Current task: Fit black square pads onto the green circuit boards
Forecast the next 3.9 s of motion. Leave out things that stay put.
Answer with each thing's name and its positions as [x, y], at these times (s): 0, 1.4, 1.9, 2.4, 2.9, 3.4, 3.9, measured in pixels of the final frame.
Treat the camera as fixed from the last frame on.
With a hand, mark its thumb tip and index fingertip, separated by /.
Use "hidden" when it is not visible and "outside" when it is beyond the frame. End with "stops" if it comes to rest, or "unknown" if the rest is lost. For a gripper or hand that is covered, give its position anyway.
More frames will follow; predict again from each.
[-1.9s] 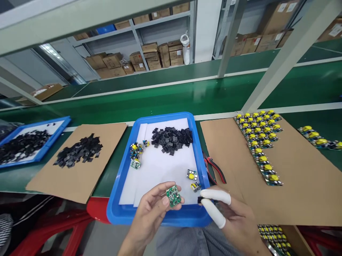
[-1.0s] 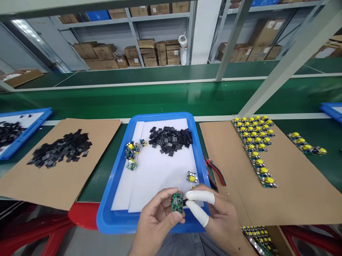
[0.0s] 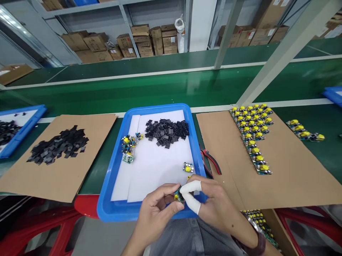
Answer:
green circuit board with yellow component: [178, 196] [176, 193] [170, 194] [170, 193] [171, 194] [125, 165] hidden
black square pad: hidden hidden [176, 192] [175, 191] [176, 192] [132, 161] hidden
left hand: [182, 204]/[181, 188] [180, 197]/[181, 183] [174, 197]/[176, 185] [174, 199]/[173, 187] [176, 197]/[176, 185] [136, 167]/[137, 157] [140, 165]/[137, 153]
right hand: [186, 197]/[182, 202] [187, 194]/[178, 193] [186, 202]/[175, 192] [187, 203]/[174, 193] [182, 200]/[177, 193] [194, 197]/[187, 190] [205, 184]/[200, 173]

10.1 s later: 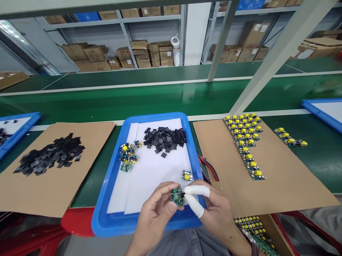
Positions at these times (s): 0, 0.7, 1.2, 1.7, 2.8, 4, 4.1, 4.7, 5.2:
green circuit board with yellow component: [177, 196] [179, 196] [178, 196] [180, 199] [177, 198] [176, 196] [176, 196] [174, 204] [168, 202]
black square pad: [183, 195] [181, 196] hidden hidden hidden [178, 192] [178, 192] [188, 203] [177, 200]
left hand: [176, 200]/[178, 187] [180, 203]/[179, 185] [180, 201]/[178, 185] [183, 204]/[183, 188] [178, 201]/[179, 187] [177, 202]/[176, 186] [177, 202]/[177, 187] [178, 209]/[178, 194] [170, 207]/[167, 196]
right hand: [189, 197]/[184, 193] [189, 202]/[181, 200] [189, 201]/[184, 209] [190, 200]/[186, 206] [191, 209]/[183, 198] [185, 201]/[177, 191] [185, 201]/[178, 192] [190, 203]/[188, 200] [183, 201]/[181, 199]

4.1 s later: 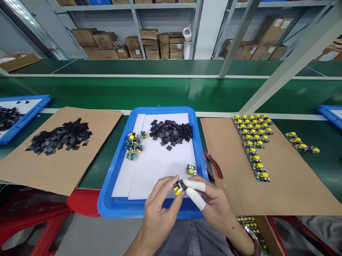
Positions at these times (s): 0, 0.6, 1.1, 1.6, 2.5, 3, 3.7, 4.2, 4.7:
green circuit board with yellow component: [180, 187] [177, 194] [173, 191] [175, 191] [180, 192] [182, 192] [182, 193] [179, 189] [177, 189]
black square pad: [182, 183] [192, 194] [182, 190] [180, 190] [182, 191] hidden hidden hidden hidden
left hand: [180, 193]/[181, 178] [181, 199]/[182, 185] [173, 196]/[171, 185] [177, 196]/[175, 185] [183, 204]/[180, 186] [186, 204]/[183, 186] [184, 202]/[184, 185] [182, 196]/[182, 179] [178, 196]/[176, 178]
right hand: [189, 193]/[183, 183] [194, 195]/[192, 192] [187, 192]/[187, 190] [184, 194]/[185, 194] [188, 193]/[186, 200] [193, 194]/[192, 203] [190, 193]/[191, 200] [187, 186]/[182, 184] [184, 195]/[178, 183]

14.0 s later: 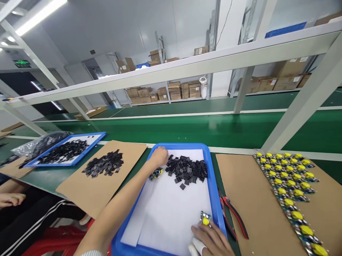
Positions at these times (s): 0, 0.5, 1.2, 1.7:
left hand: [171, 156]/[171, 151] [171, 174]/[172, 180] [164, 165]/[165, 160] [168, 165]/[169, 166]

